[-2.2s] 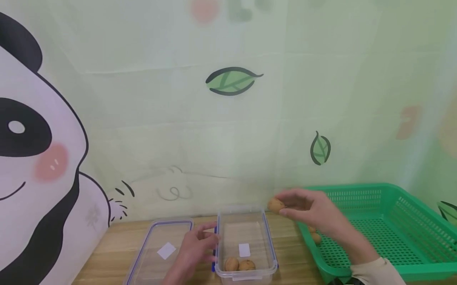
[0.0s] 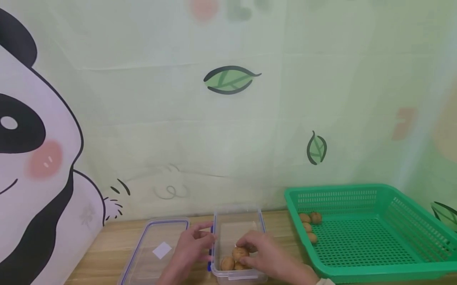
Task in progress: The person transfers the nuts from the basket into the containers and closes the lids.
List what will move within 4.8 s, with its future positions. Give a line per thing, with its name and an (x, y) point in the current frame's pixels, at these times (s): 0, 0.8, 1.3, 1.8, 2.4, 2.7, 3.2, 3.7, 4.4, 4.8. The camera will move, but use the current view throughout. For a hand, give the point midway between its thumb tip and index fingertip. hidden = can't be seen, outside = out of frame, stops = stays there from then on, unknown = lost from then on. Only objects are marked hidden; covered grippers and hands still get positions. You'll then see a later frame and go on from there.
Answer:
walnut: (241, 254) (240, 251) (236, 250) (232, 253) stops
right hand: (234, 247) (235, 243) (236, 244) (235, 242) (235, 231) (240, 221) (260, 201) (283, 178) (300, 172) (303, 178)

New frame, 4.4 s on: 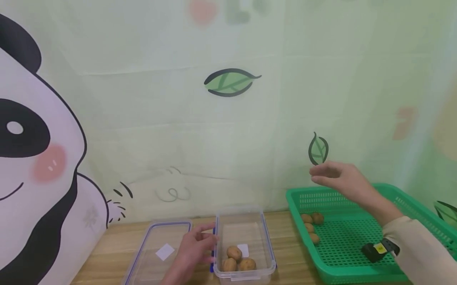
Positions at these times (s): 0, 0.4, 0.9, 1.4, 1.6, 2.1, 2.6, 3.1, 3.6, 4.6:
right hand: (301, 172) (304, 178) (305, 190) (307, 198) (306, 201) (306, 208) (309, 212) (308, 215) (306, 208) unknown

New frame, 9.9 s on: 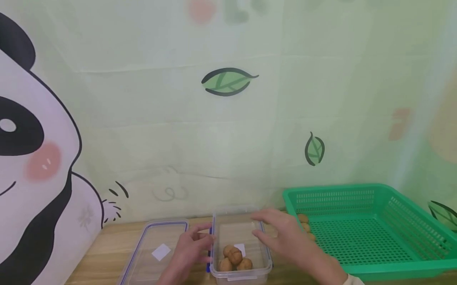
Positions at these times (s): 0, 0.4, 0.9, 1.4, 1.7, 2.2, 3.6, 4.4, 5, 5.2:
right hand: (246, 218) (252, 213) (255, 211) (256, 211) (260, 207) (276, 194) (295, 185) (293, 203) (294, 211) (294, 212)

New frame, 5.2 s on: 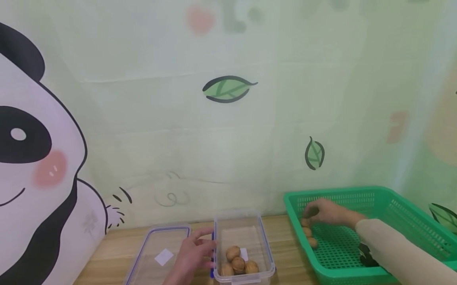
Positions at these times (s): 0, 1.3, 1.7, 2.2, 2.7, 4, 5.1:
walnut: (306, 222) (305, 192) (293, 189) (283, 194) (277, 204) (248, 245) (247, 254)
right hand: (296, 216) (293, 187) (284, 184) (276, 187) (270, 197) (239, 238) (239, 246)

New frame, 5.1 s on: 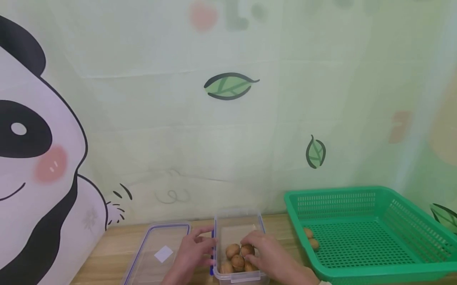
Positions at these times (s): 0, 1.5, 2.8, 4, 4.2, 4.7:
right hand: (239, 244) (239, 231) (262, 202) (292, 187) (293, 189) (292, 199)

